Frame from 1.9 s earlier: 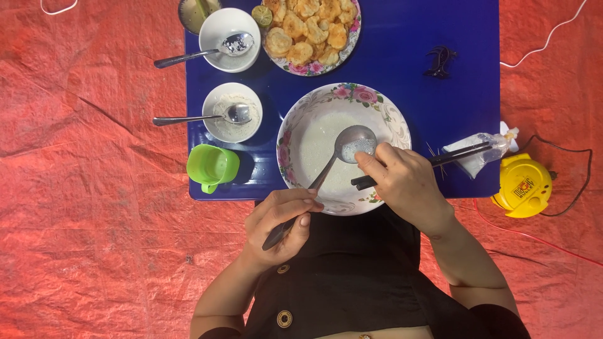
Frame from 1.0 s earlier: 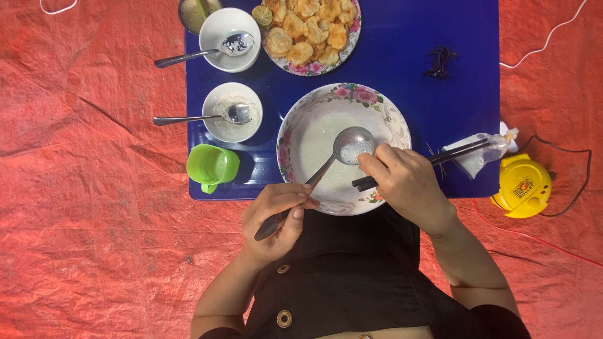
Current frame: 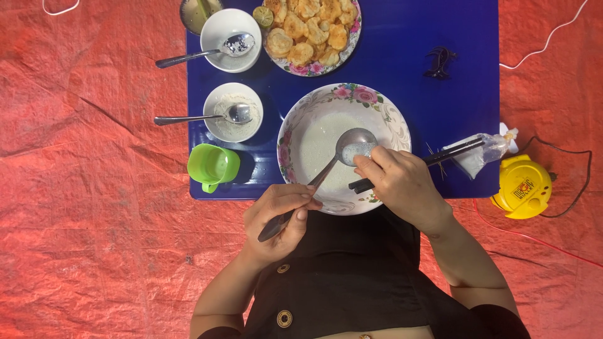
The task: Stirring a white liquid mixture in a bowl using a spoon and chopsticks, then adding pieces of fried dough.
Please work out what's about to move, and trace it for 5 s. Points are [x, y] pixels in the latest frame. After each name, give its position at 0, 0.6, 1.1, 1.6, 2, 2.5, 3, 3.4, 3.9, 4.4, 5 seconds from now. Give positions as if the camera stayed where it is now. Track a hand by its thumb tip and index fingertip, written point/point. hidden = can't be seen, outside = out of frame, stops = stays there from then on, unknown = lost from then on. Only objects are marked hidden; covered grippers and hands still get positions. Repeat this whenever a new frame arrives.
metal ladle spoon: [322, 174] [324, 174] [326, 175] [327, 175] [327, 176] [327, 176] [326, 176] [323, 174] [298, 167] [321, 162] [301, 176]
pair of black chopsticks: [421, 163] [419, 163] [418, 165] [415, 166] [415, 166] [413, 167] [412, 168] [432, 181] [574, 264] [518, 217] [437, 151]
left hand: [305, 206]/[306, 199] [307, 206]/[308, 199] [310, 206]/[310, 200] [311, 205]/[312, 199] [312, 204]/[311, 199] [313, 205]/[311, 198] [311, 206]/[311, 198] [306, 201]/[307, 195] [288, 194]/[289, 188] [313, 183]/[316, 173] [289, 178]/[297, 173]
right hand: [355, 171]/[358, 160] [353, 172]/[357, 161] [351, 174]/[355, 162] [351, 172]/[356, 163] [352, 172]/[357, 165] [354, 173]/[357, 167] [366, 175]/[357, 167] [388, 193]/[375, 180] [561, 254]/[567, 257] unknown

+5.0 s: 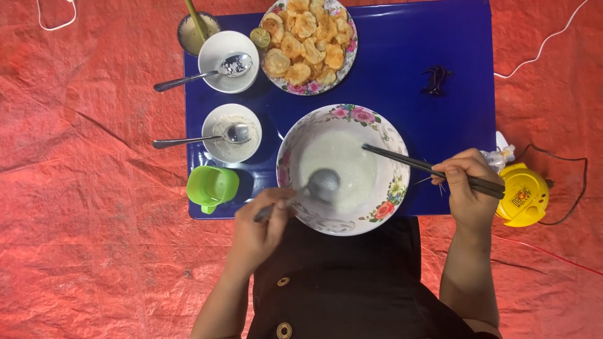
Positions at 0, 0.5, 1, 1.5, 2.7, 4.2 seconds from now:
metal ladle spoon: [298, 196] [298, 185] [316, 198] [305, 200] [316, 199] [320, 197]
pair of black chopsticks: [433, 169] [406, 172] [397, 175] [418, 174] [401, 172] [395, 171]
left hand: [286, 199]/[294, 193] [286, 198]/[291, 197] [292, 203]/[298, 205] [288, 201]/[295, 200] [296, 201]/[303, 199] [295, 197]/[303, 198]
right hand: [439, 158]/[430, 163] [421, 170]/[419, 170] [410, 175]/[413, 175] [423, 176]/[424, 176] [411, 174]/[413, 174] [413, 167]/[413, 167]

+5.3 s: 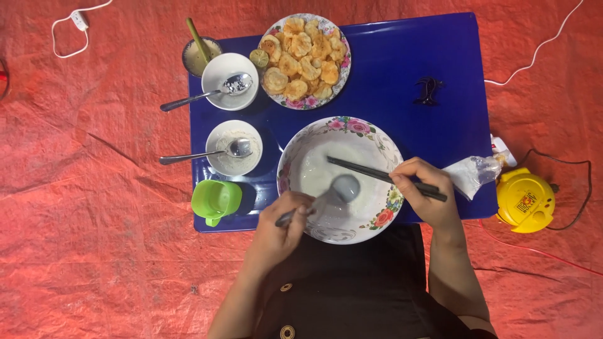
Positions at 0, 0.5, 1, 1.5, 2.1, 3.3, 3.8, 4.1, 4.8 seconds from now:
metal ladle spoon: [318, 200] [299, 205] [283, 195] [311, 199] [288, 205] [302, 199] [322, 211] [317, 199] [305, 179]
pair of black chopsticks: [386, 177] [418, 176] [418, 172] [388, 178] [416, 175] [403, 177] [395, 184] [390, 182] [406, 201]
left hand: [294, 203]/[301, 205] [281, 201]/[289, 201] [269, 196]/[279, 197] [289, 204]/[296, 206] [278, 202]/[286, 205] [284, 202]/[293, 202] [297, 208]/[303, 210] [294, 203]/[300, 206] [291, 186]/[296, 187]
right hand: [402, 174]/[402, 174] [424, 171]/[423, 174] [426, 170]/[424, 170] [402, 177]/[402, 177] [420, 172]/[421, 175] [414, 176]/[414, 179] [408, 180]/[408, 182] [407, 178]/[407, 180] [420, 197]/[418, 200]

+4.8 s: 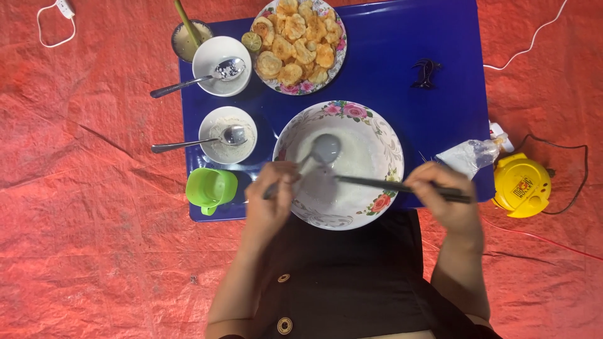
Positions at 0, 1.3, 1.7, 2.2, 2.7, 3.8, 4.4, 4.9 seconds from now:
metal ladle spoon: [301, 166] [306, 177] [303, 176] [298, 160] [328, 168] [325, 163] [293, 161] [325, 163]
pair of black chopsticks: [403, 187] [411, 189] [419, 186] [409, 186] [384, 195] [388, 190] [415, 184] [384, 194]
left hand: [287, 174]/[292, 175] [290, 173]/[298, 172] [289, 175]/[295, 174] [287, 168]/[293, 168] [306, 178]/[310, 178] [304, 175]/[309, 173] [283, 170]/[290, 167] [305, 176]/[309, 174]
right hand: [418, 183]/[416, 186] [417, 184]/[414, 186] [423, 180]/[420, 183] [418, 180]/[417, 184] [402, 187]/[401, 190] [404, 183]/[403, 186] [420, 178]/[417, 181] [401, 186]/[400, 189]

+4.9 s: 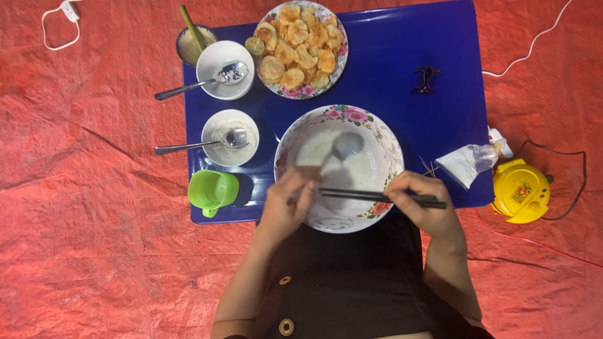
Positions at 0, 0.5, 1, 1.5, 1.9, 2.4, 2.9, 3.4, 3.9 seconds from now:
metal ladle spoon: [324, 167] [314, 173] [298, 163] [330, 175] [333, 175] [302, 161] [326, 196] [291, 197] [312, 193]
pair of black chopsticks: [383, 198] [399, 192] [403, 186] [382, 199] [389, 197] [419, 185] [385, 164] [404, 163] [386, 169]
left hand: [304, 179]/[309, 177] [300, 180]/[304, 179] [291, 176]/[295, 176] [308, 184]/[312, 184] [312, 185]/[316, 182] [301, 187]/[303, 178] [308, 206]/[312, 208] [282, 196]/[287, 199] [295, 200]/[298, 205]
right hand: [400, 189]/[398, 192] [406, 187]/[405, 190] [412, 181]/[410, 185] [400, 189]/[398, 191] [403, 188]/[402, 190] [425, 177]/[423, 180] [395, 159]/[396, 163] [406, 157]/[407, 162] [400, 165]/[402, 169]

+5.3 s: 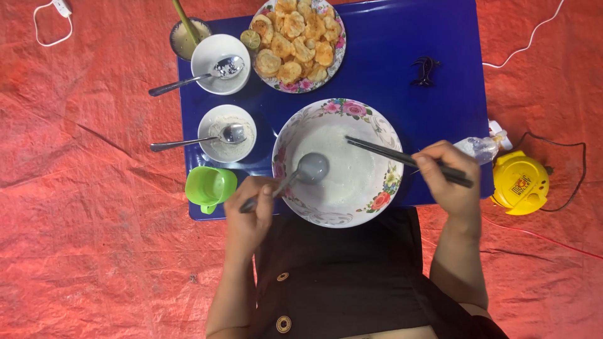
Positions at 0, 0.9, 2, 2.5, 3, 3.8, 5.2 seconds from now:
metal ladle spoon: [285, 184] [316, 162] [331, 164] [305, 170] [306, 155] [322, 159] [318, 160]
pair of black chopsticks: [409, 161] [389, 191] [385, 200] [403, 191] [399, 187] [389, 190] [385, 193]
left hand: [275, 186]/[282, 188] [299, 173]/[302, 174] [312, 174]/[315, 174] [296, 168]/[301, 169] [294, 166]/[297, 169] [304, 172]/[306, 173] [299, 173]/[302, 173]
right hand: [415, 156]/[414, 158] [405, 183]/[404, 186] [402, 193]/[400, 196] [409, 187]/[406, 190] [410, 182]/[408, 185] [408, 184]/[404, 186] [403, 182]/[401, 187]

